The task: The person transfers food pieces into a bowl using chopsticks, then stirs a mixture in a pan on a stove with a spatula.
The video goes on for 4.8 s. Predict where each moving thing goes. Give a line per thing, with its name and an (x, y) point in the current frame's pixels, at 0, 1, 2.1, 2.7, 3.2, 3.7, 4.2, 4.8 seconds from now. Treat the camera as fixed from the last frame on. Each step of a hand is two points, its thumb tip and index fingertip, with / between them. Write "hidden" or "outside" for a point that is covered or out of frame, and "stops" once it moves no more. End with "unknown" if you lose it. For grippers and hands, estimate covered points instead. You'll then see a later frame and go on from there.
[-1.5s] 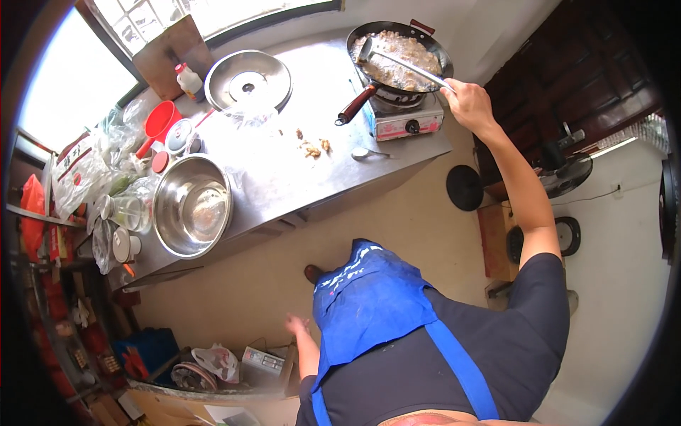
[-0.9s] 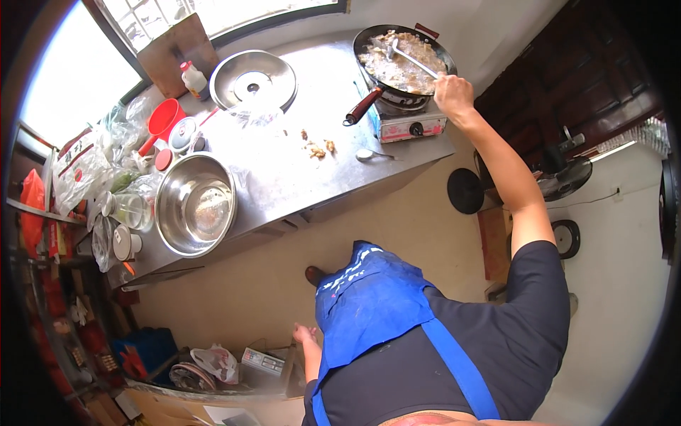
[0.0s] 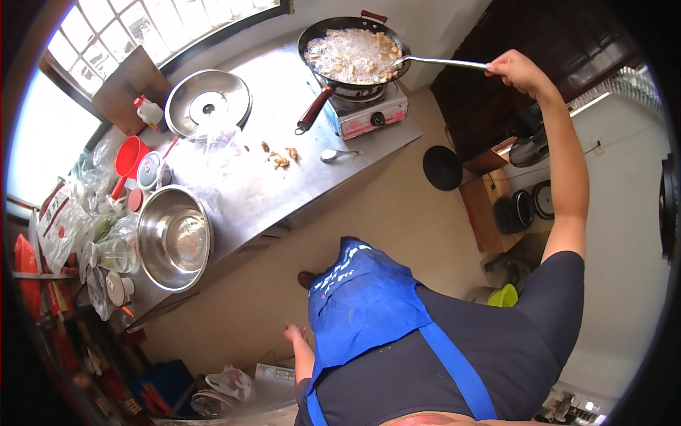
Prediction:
long metal spatula: (438, 62) (379, 64) (413, 47) (375, 52) (378, 53) (416, 56) (391, 81) (371, 57)
left hand: (287, 321)/(290, 320) (294, 328)/(301, 328) (289, 324)/(294, 325) (301, 330)/(310, 332) (295, 328)/(302, 328) (293, 324)/(296, 324) (295, 329)/(302, 329) (291, 331)/(299, 332)
right hand: (490, 66)/(492, 75) (406, 79)/(410, 84) (440, 59)/(438, 71) (403, 62)/(397, 71) (424, 68)/(422, 83) (446, 68)/(448, 83) (416, 86)/(412, 97) (409, 81)/(408, 98)

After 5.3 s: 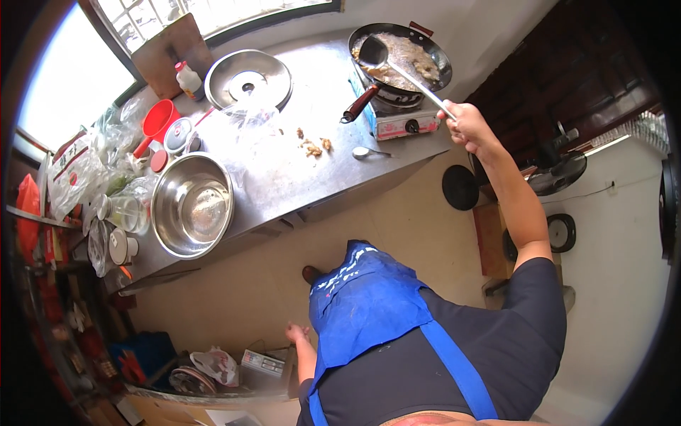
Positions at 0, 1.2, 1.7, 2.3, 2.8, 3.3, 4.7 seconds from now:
long metal spatula: (406, 77) (426, 72) (440, 82) (445, 96) (419, 85) (436, 89) (422, 92)
left hand: (288, 320)/(294, 322) (293, 325)/(301, 327) (267, 298)/(274, 297) (302, 331)/(314, 333) (311, 344)/(324, 334) (301, 334)/(314, 333) (305, 333)/(313, 333)
right hand: (448, 101)/(444, 117) (452, 89)/(459, 97) (470, 117)/(457, 122) (453, 113)/(438, 113) (425, 93)/(411, 98) (440, 98)/(425, 102) (425, 96)/(417, 105)

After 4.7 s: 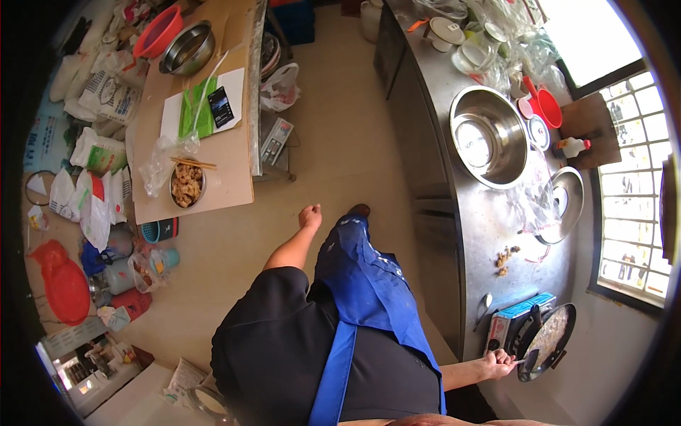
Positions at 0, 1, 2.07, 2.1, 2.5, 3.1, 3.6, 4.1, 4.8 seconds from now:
long metal spatula: (522, 361) (520, 358) (532, 394) (531, 394) (533, 371) (547, 359) (545, 375) (536, 357) (536, 374)
left hand: (319, 204)/(316, 212) (312, 207)/(310, 214) (338, 194)/(336, 200) (337, 195)/(336, 202) (326, 197)/(323, 208) (330, 196)/(327, 206) (338, 189)/(336, 194) stops
right hand: (518, 363)/(515, 356) (509, 358)/(512, 350) (515, 411)/(509, 414) (515, 411)/(510, 414) (518, 391)/(510, 395) (523, 382)/(524, 384) (517, 405)/(517, 404) (511, 385)/(510, 386) (511, 397)/(507, 400)

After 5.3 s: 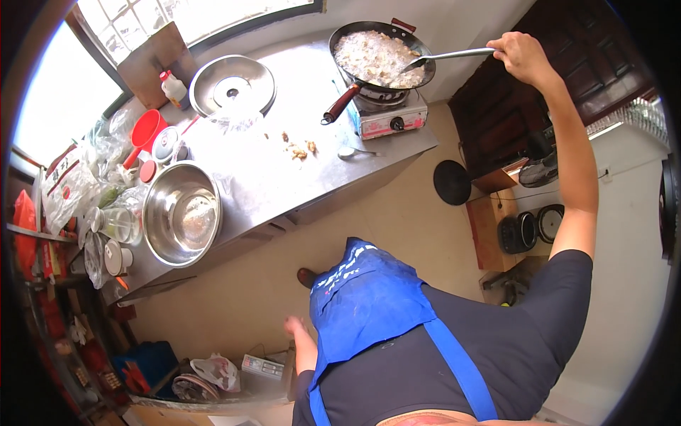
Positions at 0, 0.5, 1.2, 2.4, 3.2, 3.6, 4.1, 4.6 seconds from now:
long metal spatula: (447, 55) (444, 74) (407, 66) (413, 65) (424, 75) (412, 73) (401, 82) hidden
large stainless steel bowl: (181, 213) (181, 213) (181, 213) (183, 211) (238, 220) (255, 184) (241, 169) (241, 169)
left hand: (284, 314)/(289, 314) (285, 318)/(289, 319) (286, 320)/(291, 320) (197, 246)/(208, 247) (241, 276)/(242, 272) (259, 231)/(258, 230) (256, 230)/(264, 227) (352, 358)/(356, 361)
right hand: (498, 51)/(495, 45) (489, 80)/(485, 74) (439, 86)/(437, 79) (437, 114)/(434, 109) (443, 126)/(441, 120) (448, 123)/(446, 116) (436, 108)/(434, 105) unknown

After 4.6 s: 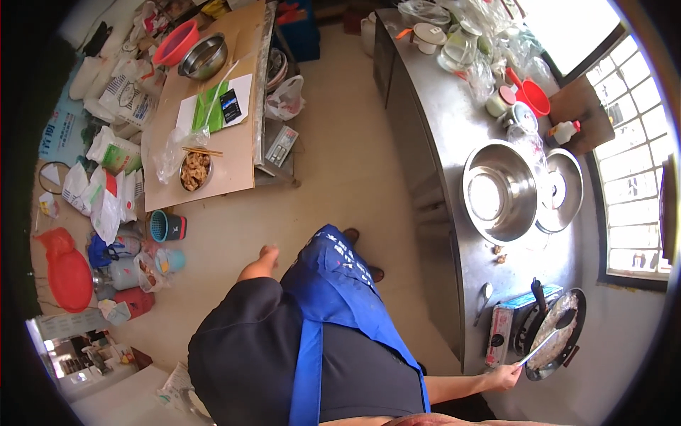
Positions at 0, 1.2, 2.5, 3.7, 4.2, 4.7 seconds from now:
long metal spatula: hidden (539, 372) (540, 370) (552, 377) (522, 378) (534, 360)
left hand: (272, 241)/(267, 243) (300, 208)/(296, 215) (319, 211)/(314, 220) (320, 213)/(316, 220) (317, 219)/(312, 228) (316, 217)/(312, 225)

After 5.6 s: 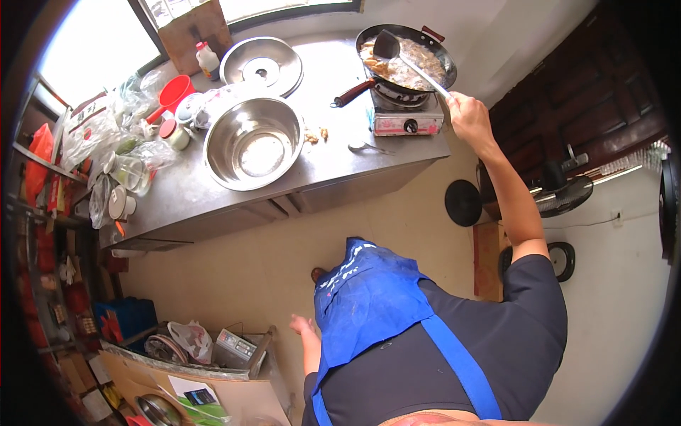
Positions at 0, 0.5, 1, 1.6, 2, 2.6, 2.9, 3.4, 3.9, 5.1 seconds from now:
long metal spatula: (413, 66) (412, 80) (433, 64) (413, 44) (434, 60) (476, 74) (456, 81) (431, 82) (419, 68) (452, 64)
right hand: (452, 95)/(452, 98) (442, 107)/(445, 107) (459, 88)/(463, 93) (444, 56)/(445, 54) (476, 69)/(470, 65) (522, 72)/(516, 64) (502, 88)/(496, 79) (460, 104)/(456, 95) (444, 86)/(445, 89) (475, 80)/(476, 83)

